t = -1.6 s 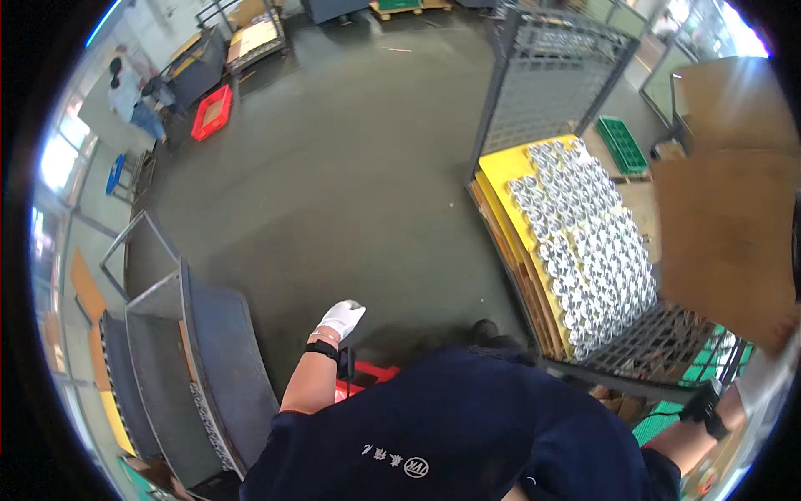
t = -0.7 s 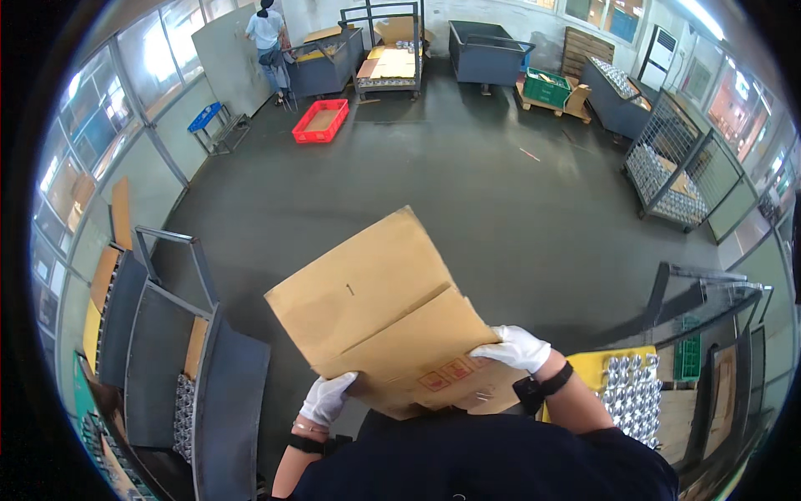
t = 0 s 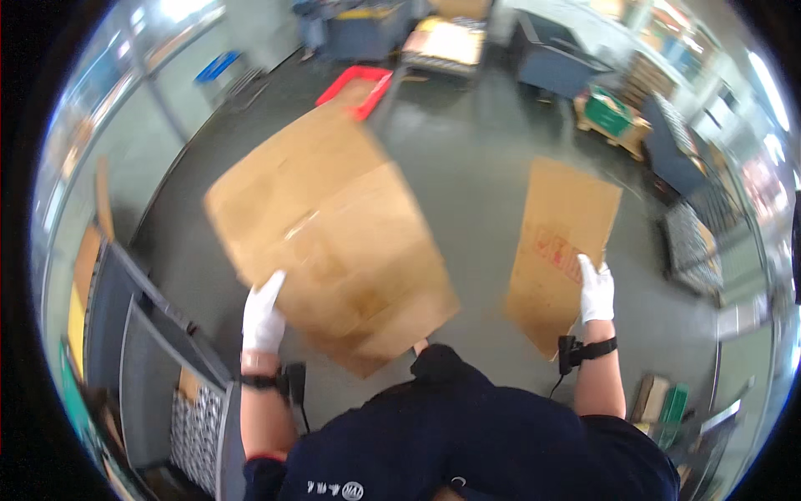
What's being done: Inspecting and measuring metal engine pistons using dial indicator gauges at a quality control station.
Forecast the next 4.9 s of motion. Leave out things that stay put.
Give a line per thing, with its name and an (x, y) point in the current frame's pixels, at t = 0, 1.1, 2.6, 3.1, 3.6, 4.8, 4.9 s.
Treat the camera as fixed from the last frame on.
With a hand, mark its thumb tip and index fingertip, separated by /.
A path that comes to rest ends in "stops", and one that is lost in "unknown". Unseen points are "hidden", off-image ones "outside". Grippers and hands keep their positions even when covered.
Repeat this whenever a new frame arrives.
large plain cardboard sheet: (332, 238) (264, 127) (63, 314) (72, 325) (99, 361) (58, 319) hidden
small cardboard sheet with red symbols: (561, 253) (232, 91) (124, 115) (144, 117) (117, 220) (56, 262) (56, 262)
left hand: (277, 281)/(281, 267) (220, 149)/(224, 150) unknown
right hand: (582, 257)/(581, 250) (286, 82)/(281, 91) (147, 74)/(146, 69) (132, 86)/(133, 82) (118, 189)/(120, 189) unknown

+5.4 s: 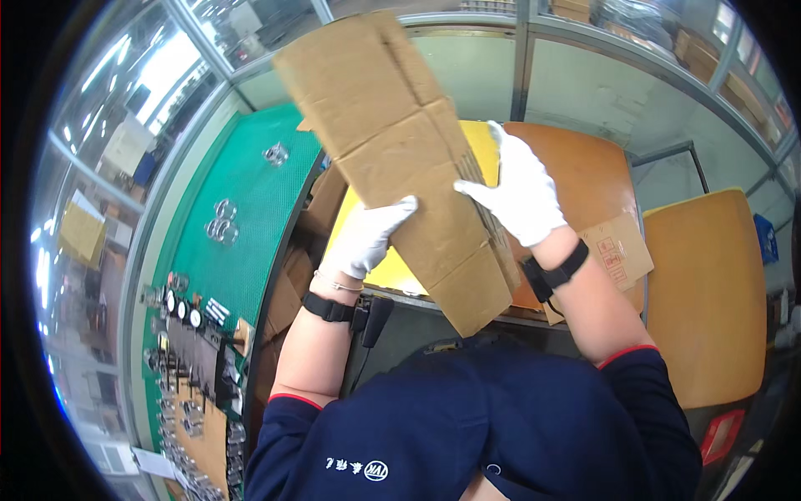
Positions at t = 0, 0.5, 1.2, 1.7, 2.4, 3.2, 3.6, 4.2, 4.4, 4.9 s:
large plain cardboard sheet: (400, 175) (513, 222) (632, 393) (602, 353) (617, 320) (594, 316) stops
small cardboard sheet with red symbols: (613, 254) (613, 254) (613, 254) (613, 254) (613, 254) (613, 254) (613, 254) (585, 206) (599, 211) (608, 235)
glossy yellow board: (388, 257) (388, 257) (388, 257) (388, 257) (388, 257) (443, 200) (432, 204) (426, 181) stops
orange-brown board: (582, 188) (582, 188) (569, 234) (595, 227) (575, 227) (563, 221) (558, 217) (562, 209) stops
left hand: (410, 207)/(413, 190) (477, 218)/(492, 218) (539, 310)/(564, 295) (545, 302)/(574, 284) (541, 311)/(565, 294) (501, 301)/(477, 270) (504, 306)/(481, 277) (500, 307)/(486, 279) (521, 281)/(506, 260) (540, 274)/(520, 263)
right hand: (465, 188)/(496, 139) (530, 297)/(521, 278) (640, 421)/(643, 416) (610, 371)/(606, 363) (580, 319)/(570, 315) (629, 303)/(645, 298) (634, 310)/(648, 304) (618, 293)/(627, 289) (612, 296)/(618, 294) (600, 288)/(602, 293)

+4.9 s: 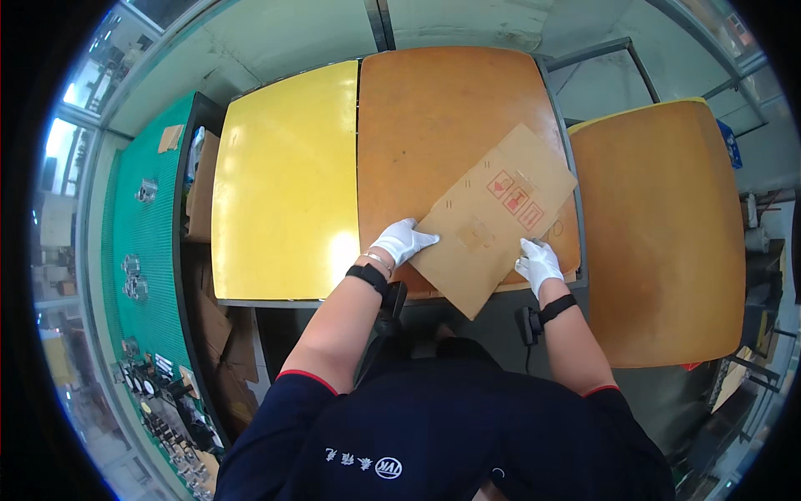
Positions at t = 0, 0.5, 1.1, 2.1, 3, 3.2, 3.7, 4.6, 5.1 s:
small cardboard sheet with red symbols: (494, 219) (332, 195) (297, 204) (301, 189) (302, 187) (300, 183) (303, 180) (308, 174) (299, 159)
left hand: (437, 240)/(414, 226) (278, 225)/(278, 220) (285, 247)/(293, 228) (294, 221)/(284, 219) (283, 236)/(290, 232) (284, 224)/(290, 218) (299, 207)/(300, 182) (322, 192)/(326, 169) (314, 184)/(319, 162)
right hand: (522, 239)/(528, 240) (437, 218)/(431, 155) (344, 243)/(332, 227) (338, 194)/(343, 159) (373, 203)/(360, 203) (366, 197)/(364, 196) (363, 195)/(375, 186) (356, 174)/(364, 160) (336, 177)/(341, 170)

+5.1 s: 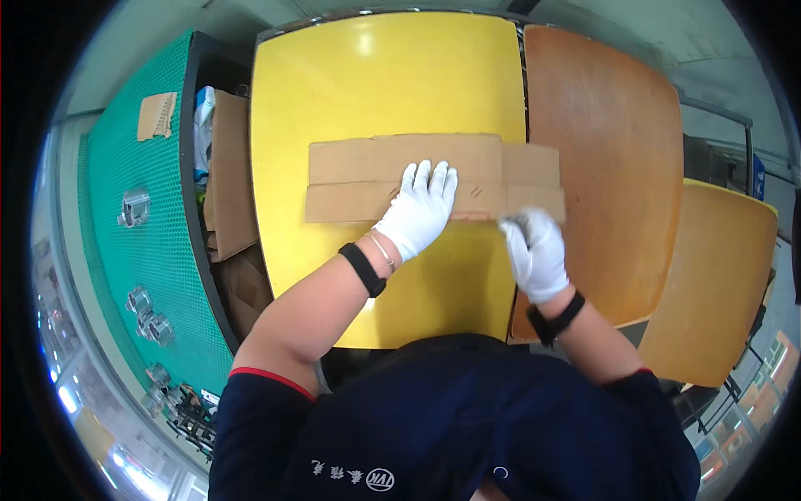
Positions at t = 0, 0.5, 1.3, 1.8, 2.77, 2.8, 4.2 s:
small cardboard sheet with red symbols: (436, 178) (587, 27) outside (313, 12) (477, 14) stops
glossy yellow board: (388, 125) (388, 125) (409, 129) (390, 126) (409, 148) (409, 148) (398, 170)
left hand: (441, 203)/(450, 171) (468, 116)/(479, 69) (381, 10)/(378, 4) (394, 10)/(391, 2) (363, 35)/(339, 2) (338, 46)/(311, 16) (492, 73)/(486, 29)
right hand: (503, 222)/(507, 211) (612, 44)/(606, 44) outside outside (541, 149)/(552, 116) (533, 152)/(548, 119) (496, 149)/(523, 116)

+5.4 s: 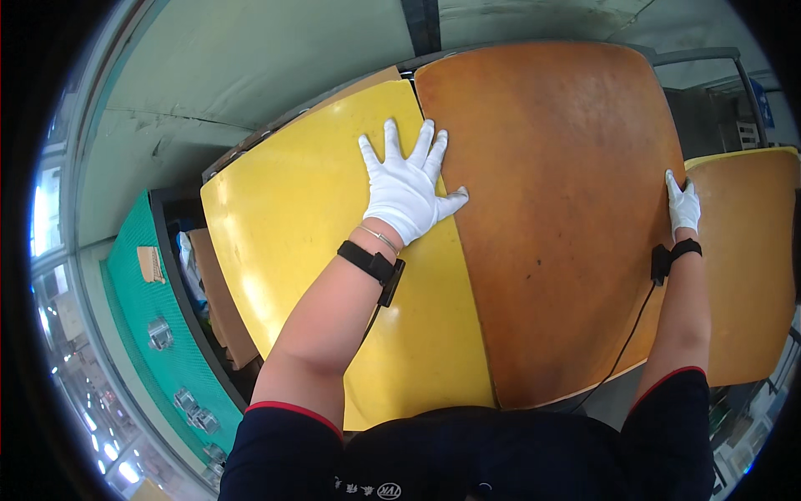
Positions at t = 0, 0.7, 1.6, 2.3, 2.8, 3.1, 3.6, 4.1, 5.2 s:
glossy yellow board: (350, 250) (411, 423) stops
orange-brown board: (557, 219) (566, 270) (591, 265) (585, 257) (586, 254) (573, 247) (583, 248) stops
left hand: (459, 190)/(438, 130) (478, 297)/(472, 237) (507, 389)/(485, 355) (540, 351)/(515, 327) (556, 354)/(541, 327) (505, 394)/(492, 380) (506, 403)/(487, 382) (501, 400)/(489, 382) (512, 396)/(498, 385)
right hand: (668, 172)/(688, 179) (564, 364)/(601, 318) (645, 298)/(680, 278) (664, 276)/(682, 258) (665, 269)/(684, 249) (673, 283)/(685, 268) (674, 301)/(672, 295) (675, 303)/(674, 296) (666, 334)/(662, 331)

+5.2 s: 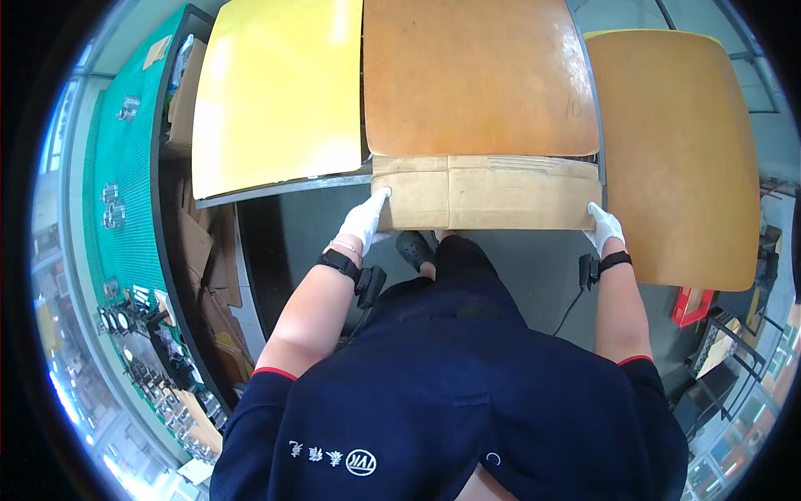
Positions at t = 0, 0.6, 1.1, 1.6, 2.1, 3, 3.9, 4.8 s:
large plain cardboard sheet: (488, 193) (495, 191) (507, 203) (593, 192) (481, 124) (482, 88) (495, 126) (561, 223)
left hand: (387, 188)/(381, 199) (386, 197)/(375, 206) (422, 260)/(424, 234) (365, 178)/(408, 136) (401, 171)/(410, 145) (419, 144)/(403, 133) (442, 172)/(454, 142) (441, 147)/(470, 112)
right hand: (590, 202)/(587, 208) (589, 216)/(596, 212) (597, 244)/(600, 240) (650, 205)/(660, 186) (533, 202)/(517, 160) (518, 156)/(501, 120) (504, 195)/(502, 191) (563, 256)/(556, 243)

